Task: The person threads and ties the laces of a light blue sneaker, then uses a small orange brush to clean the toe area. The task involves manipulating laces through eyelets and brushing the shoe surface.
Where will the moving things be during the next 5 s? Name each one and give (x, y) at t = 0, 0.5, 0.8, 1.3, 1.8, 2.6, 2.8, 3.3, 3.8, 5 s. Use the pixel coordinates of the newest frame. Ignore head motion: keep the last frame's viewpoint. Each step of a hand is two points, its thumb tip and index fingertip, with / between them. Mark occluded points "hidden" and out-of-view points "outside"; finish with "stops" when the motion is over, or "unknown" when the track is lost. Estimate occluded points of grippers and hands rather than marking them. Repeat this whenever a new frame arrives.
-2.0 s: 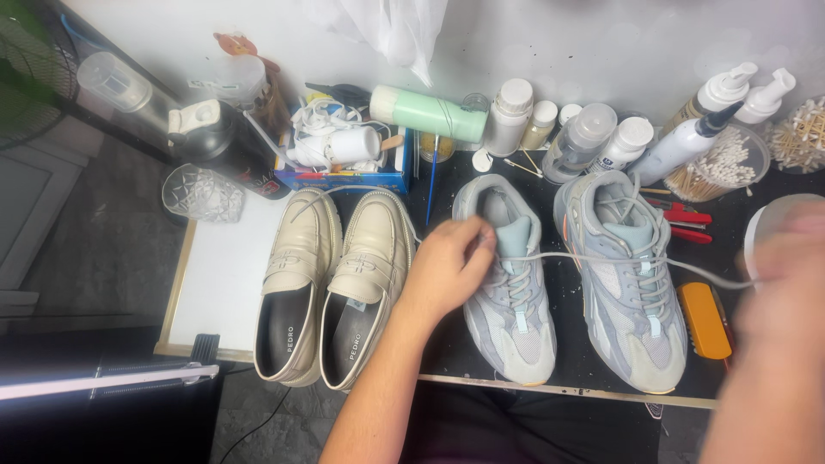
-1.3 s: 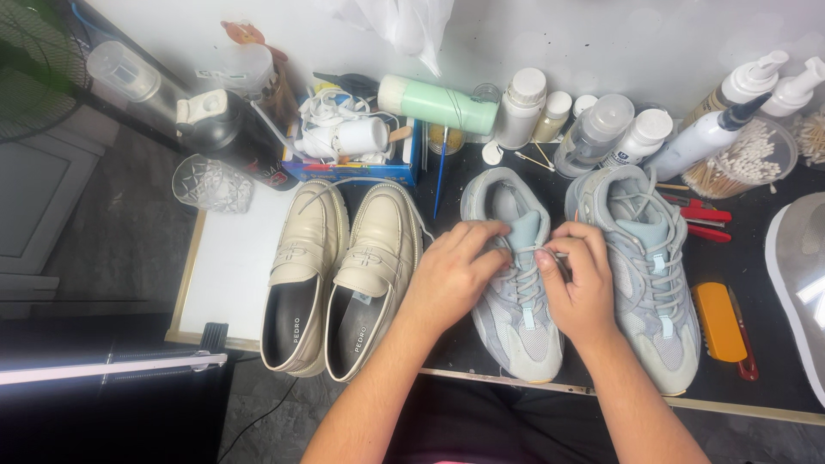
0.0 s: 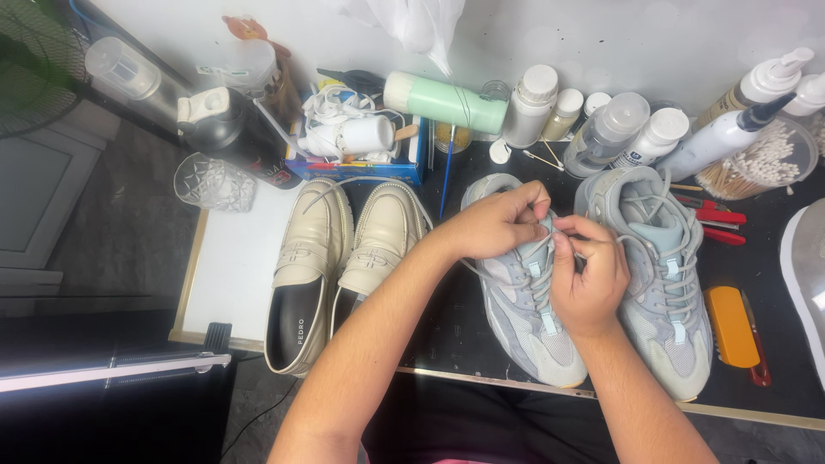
grey shoelace: (543, 247) (543, 246) (537, 250) (515, 274) (521, 264) (528, 293) (522, 293) (520, 290) (525, 288) (524, 284)
left hand: (543, 234)/(536, 216) (542, 226)/(540, 205) (542, 224)/(542, 203) (441, 232)/(434, 219) (502, 324)/(504, 318) (481, 299)/(496, 291) (489, 301)/(504, 287) (507, 280)/(498, 268) (510, 272)/(498, 262) (511, 282)/(562, 194)
right hand: (556, 234)/(571, 244) (556, 234)/(572, 238) (560, 236)/(573, 243) (564, 241)/(589, 219) (555, 288)/(547, 266) (490, 386)/(483, 378) (507, 355)/(494, 330) (523, 243)/(522, 216) (522, 240)/(528, 237) (538, 275)/(531, 226)

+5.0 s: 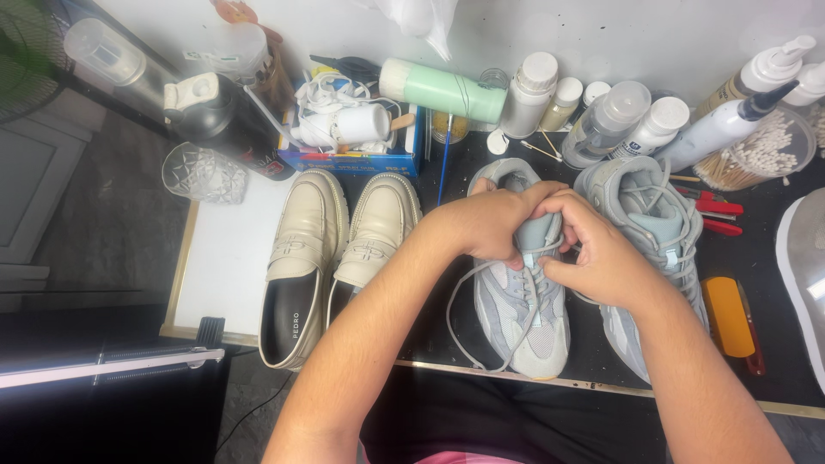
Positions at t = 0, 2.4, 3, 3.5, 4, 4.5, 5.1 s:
grey shoelace: (526, 276) (584, 270) (550, 251) (550, 259) (551, 252) stops
left hand: (513, 273)/(565, 184) (526, 249)/(577, 221) (532, 254)/(580, 212) (541, 249)/(578, 210) (535, 258)/(558, 188) (542, 240)/(547, 198) (550, 233)/(543, 202)
right hand: (540, 266)/(533, 217) (675, 281)/(699, 256) (553, 258)/(559, 256) (554, 275)/(560, 268) (554, 258)/(560, 252) stops

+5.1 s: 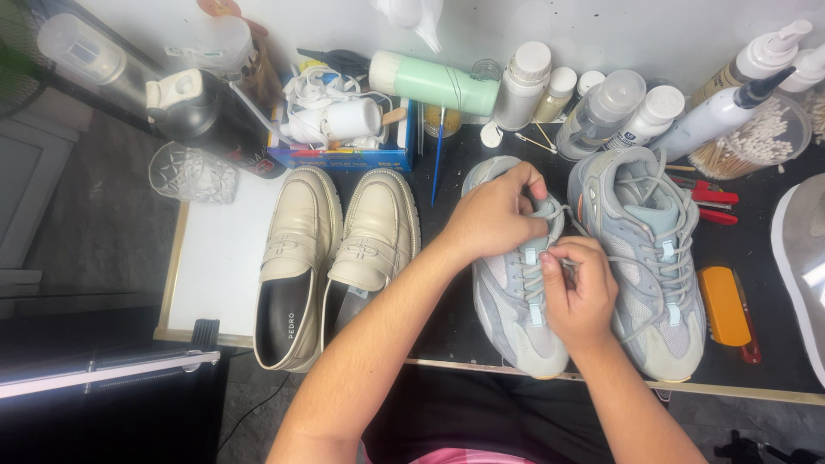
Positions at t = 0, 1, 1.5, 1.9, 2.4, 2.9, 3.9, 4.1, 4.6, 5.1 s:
grey shoelace: (545, 246) (547, 243) (541, 249) (539, 249) (518, 247) (520, 254) (530, 252) (520, 243) (432, 239) (530, 257)
left hand: (543, 229)/(535, 198) (544, 230)/(535, 200) (536, 218)/(539, 195) (533, 217)/(545, 196) (412, 170)/(414, 149) (454, 236)/(448, 215) (517, 243)/(514, 230) (452, 221)/(456, 220) (87, 205)/(92, 204) (516, 267)/(506, 261)
right hand: (546, 254)/(556, 252) (550, 254)/(557, 255) (539, 260)/(545, 256) (537, 260)/(543, 250) (633, 261)/(620, 247) (564, 244)/(566, 231) (546, 235)/(535, 220) (546, 227)/(535, 222) (548, 226)/(538, 226) (549, 257)/(549, 248)

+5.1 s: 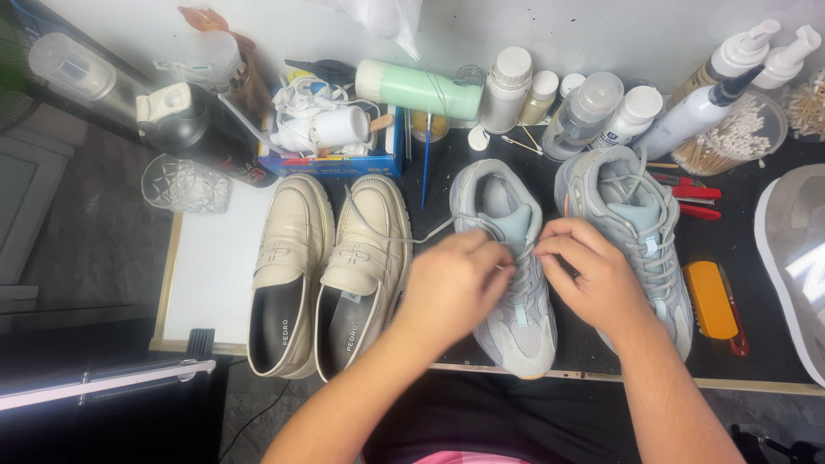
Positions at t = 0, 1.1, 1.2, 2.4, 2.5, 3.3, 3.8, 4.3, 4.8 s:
left hand: (508, 269)/(498, 263) (507, 260)/(509, 242) (502, 258)/(505, 243) (492, 234)/(486, 227) (494, 235)/(490, 225) (516, 234)/(502, 224) (527, 209)/(514, 216) (530, 219)/(502, 228) (501, 240)/(500, 223)
right hand: (542, 259)/(541, 249) (542, 265)/(531, 254) (541, 267)/(535, 259) (529, 237)/(518, 232) (528, 237)/(520, 230) (497, 290)/(548, 215) (489, 304)/(554, 210) (483, 299)/(555, 216) (489, 294)/(558, 218)

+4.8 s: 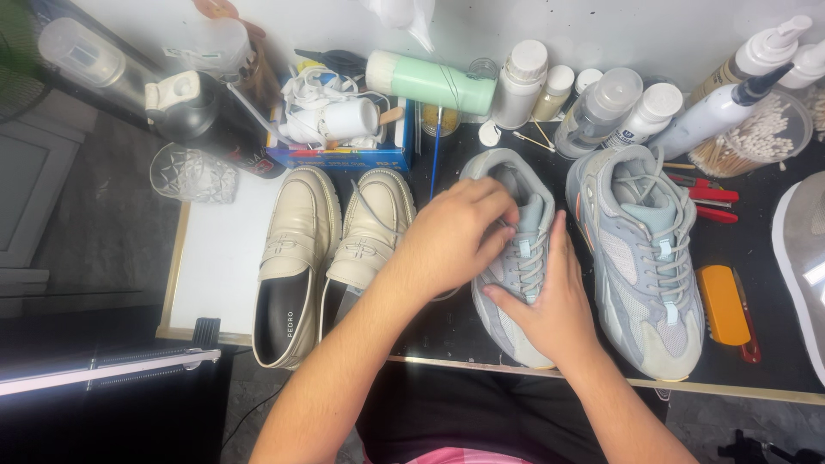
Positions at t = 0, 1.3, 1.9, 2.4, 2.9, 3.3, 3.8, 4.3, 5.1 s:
left hand: (508, 235)/(508, 218) (516, 247)/(516, 229) (516, 237)/(513, 227) (518, 233)/(510, 225) (520, 233)/(513, 224) (531, 217)/(518, 207) (541, 190)/(528, 187) (542, 216)/(540, 195) (530, 200)/(530, 188)
right hand: (493, 289)/(566, 214) (538, 246)/(541, 237) (538, 267)/(535, 256) (550, 267)/(534, 244) (549, 264)/(539, 249) (544, 249)/(548, 237) (545, 248)/(554, 234) (487, 298)/(562, 215) (483, 290)/(554, 217)

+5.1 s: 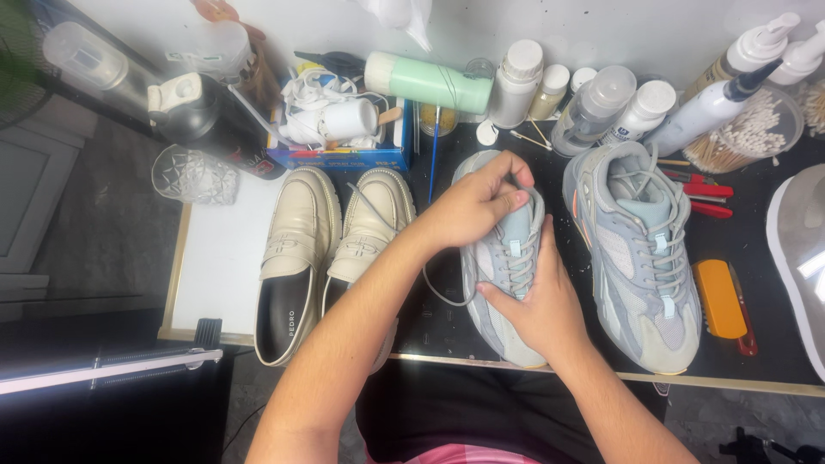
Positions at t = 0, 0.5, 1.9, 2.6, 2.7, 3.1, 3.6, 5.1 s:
grey shoelace: (520, 237) (484, 194) (459, 233) (500, 237) (505, 241) (498, 254) (469, 287) (512, 203)
left hand: (528, 198)/(528, 187) (461, 167)/(468, 159) (332, 254)/(326, 238) (233, 251)/(224, 242) (300, 254)/(295, 243) (508, 309)/(510, 254) (448, 281)/(457, 268) (504, 129)/(499, 125)
right hand: (483, 288)/(552, 215) (495, 281)/(552, 223) (554, 266)/(556, 240) (721, 221)/(726, 209) (687, 228)/(693, 210) (518, 285)/(514, 271) (492, 254)/(483, 221) (546, 191)/(546, 158)

